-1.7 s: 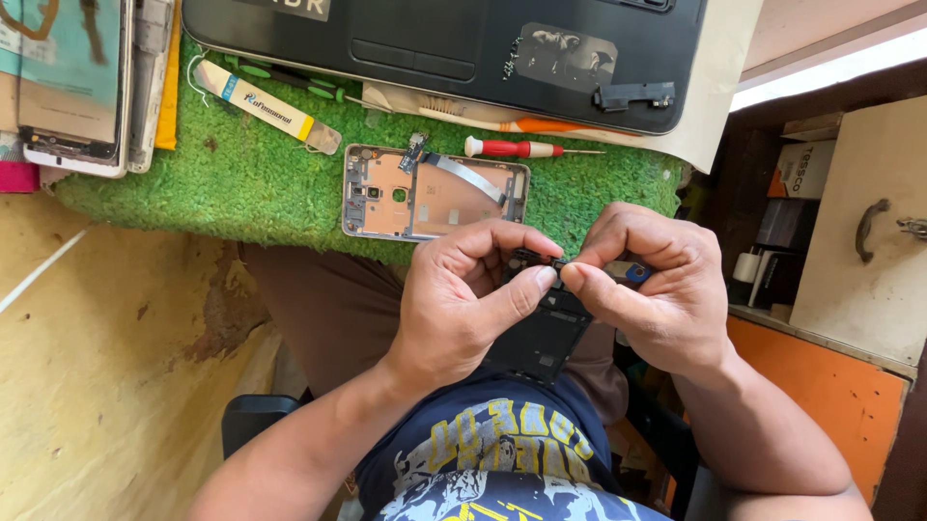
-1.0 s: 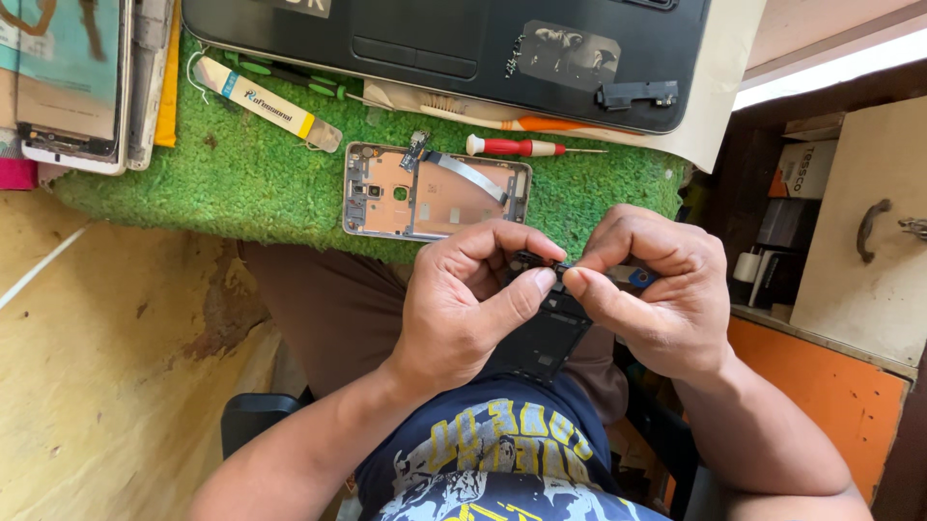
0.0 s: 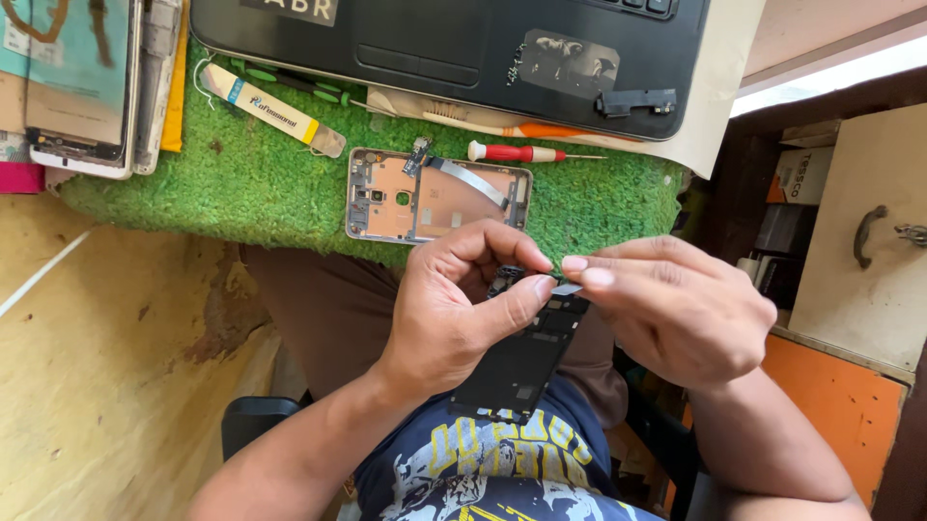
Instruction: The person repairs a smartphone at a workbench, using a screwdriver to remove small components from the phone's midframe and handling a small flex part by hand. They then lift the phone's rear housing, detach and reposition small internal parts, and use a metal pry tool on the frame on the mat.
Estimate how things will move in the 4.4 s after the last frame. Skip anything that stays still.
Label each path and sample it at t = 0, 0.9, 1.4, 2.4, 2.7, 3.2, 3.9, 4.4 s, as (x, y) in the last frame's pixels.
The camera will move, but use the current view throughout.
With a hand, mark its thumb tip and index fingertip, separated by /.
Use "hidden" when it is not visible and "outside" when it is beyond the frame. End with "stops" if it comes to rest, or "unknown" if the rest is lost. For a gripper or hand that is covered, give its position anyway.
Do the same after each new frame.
black phone midframe: (519, 344) (517, 342) (546, 319) (533, 341) (532, 343) (525, 312) (297, 225) (278, 226)
metal pry tool with blue end: (571, 289) (566, 282) (639, 240) (570, 284) (568, 286) (570, 253) (573, 209) hidden
left hand: (542, 286)/(539, 268) (541, 283)/(547, 266) (544, 276)/(547, 254) (548, 293)/(552, 268) (546, 295)/(551, 271) (533, 266)/(532, 249) (217, 167)/(230, 157) (222, 170)/(220, 150)
right hand: (591, 267)/(594, 255) (569, 288)/(573, 284) (638, 233)/(652, 224) (585, 295)/(591, 282) (582, 302)/(586, 284) (621, 234)/(644, 228) (571, 203)/(584, 188) (492, 205)/(488, 153)

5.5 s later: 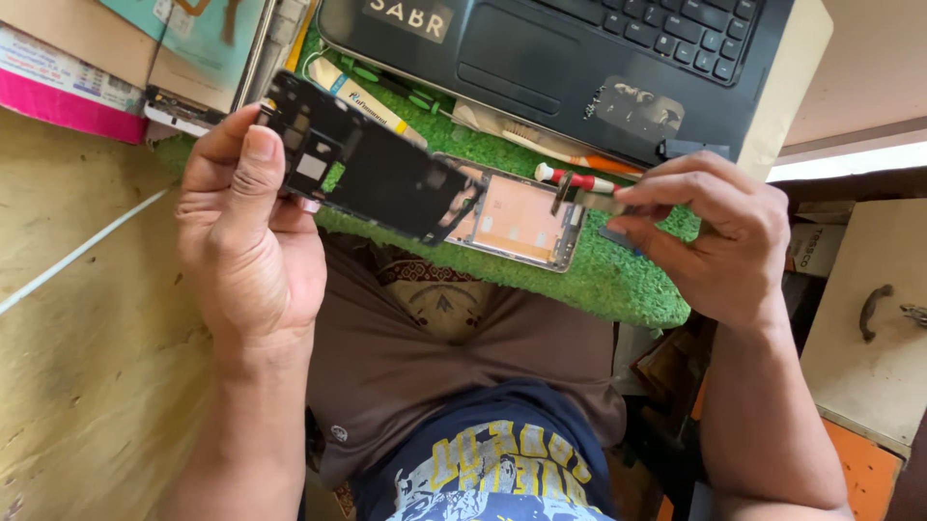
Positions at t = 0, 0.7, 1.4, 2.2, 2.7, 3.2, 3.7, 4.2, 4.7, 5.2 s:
black phone midframe: (365, 162) (472, 67) (479, 41) (486, 43) stops
flex cable with small circuit board: (594, 200) (610, 231) (622, 229) (594, 290) (471, 171) (466, 168) (470, 172) stops
small black speaker module: (692, 149) (692, 149) (692, 149) (692, 149) (681, 153) (661, 191) (567, 235) stops
left hand: (261, 142)/(254, 123) (385, 92)/(373, 76) (422, 109)/(408, 64) (565, 299)/(576, 284) (508, 209)/(508, 195) (497, 201)/(496, 190) (503, 206)/(497, 203) (508, 208)/(498, 209) stops
right hand: (612, 218)/(629, 190) (623, 248)/(641, 227) (644, 244)/(651, 233) (611, 297)/(616, 285) (680, 197)/(717, 148) (668, 216)/(679, 200) (567, 272)/(573, 255) (555, 265)/(572, 240) (549, 266)/(571, 226) (549, 273)/(573, 237)

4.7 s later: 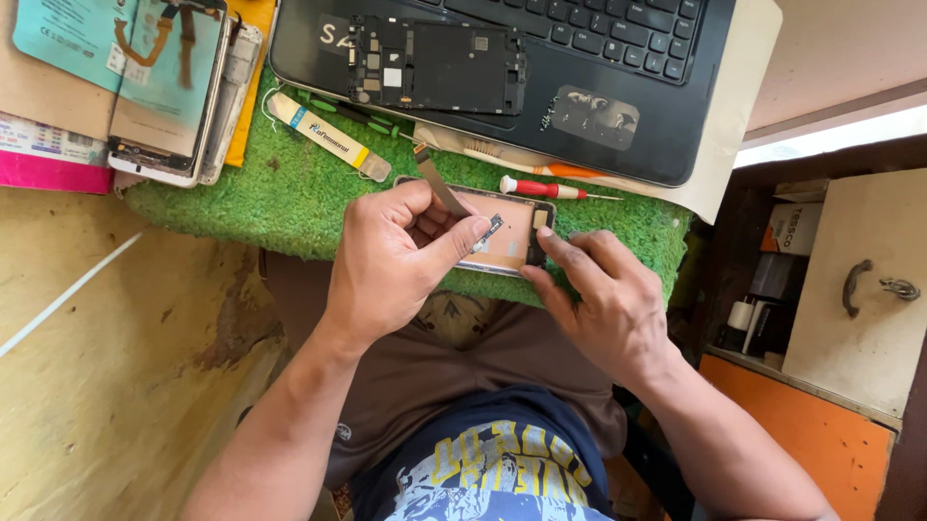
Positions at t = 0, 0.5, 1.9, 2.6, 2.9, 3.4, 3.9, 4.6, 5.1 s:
flex cable with small circuit board: (443, 191) (443, 192) (457, 193) stops
small black speaker module: (539, 236) (537, 239) (535, 242) (531, 243) (532, 240) (528, 246) (527, 245) (520, 244) (521, 256)
left hand: (480, 223)/(473, 225) (482, 223)/(475, 225) (483, 218)/(461, 206) (521, 251)/(516, 230) (530, 242)/(520, 232) (538, 249)/(519, 239) (537, 251)/(508, 231) (529, 247)/(505, 231) (517, 243)/(509, 238)
right hand: (528, 272)/(545, 231) (529, 280)/(549, 243) (528, 286)/(548, 232) (524, 289)/(553, 201) (521, 299)/(552, 215) (506, 300)/(557, 220) (516, 289)/(553, 224) (502, 300)/(551, 222) (505, 299)/(551, 222)

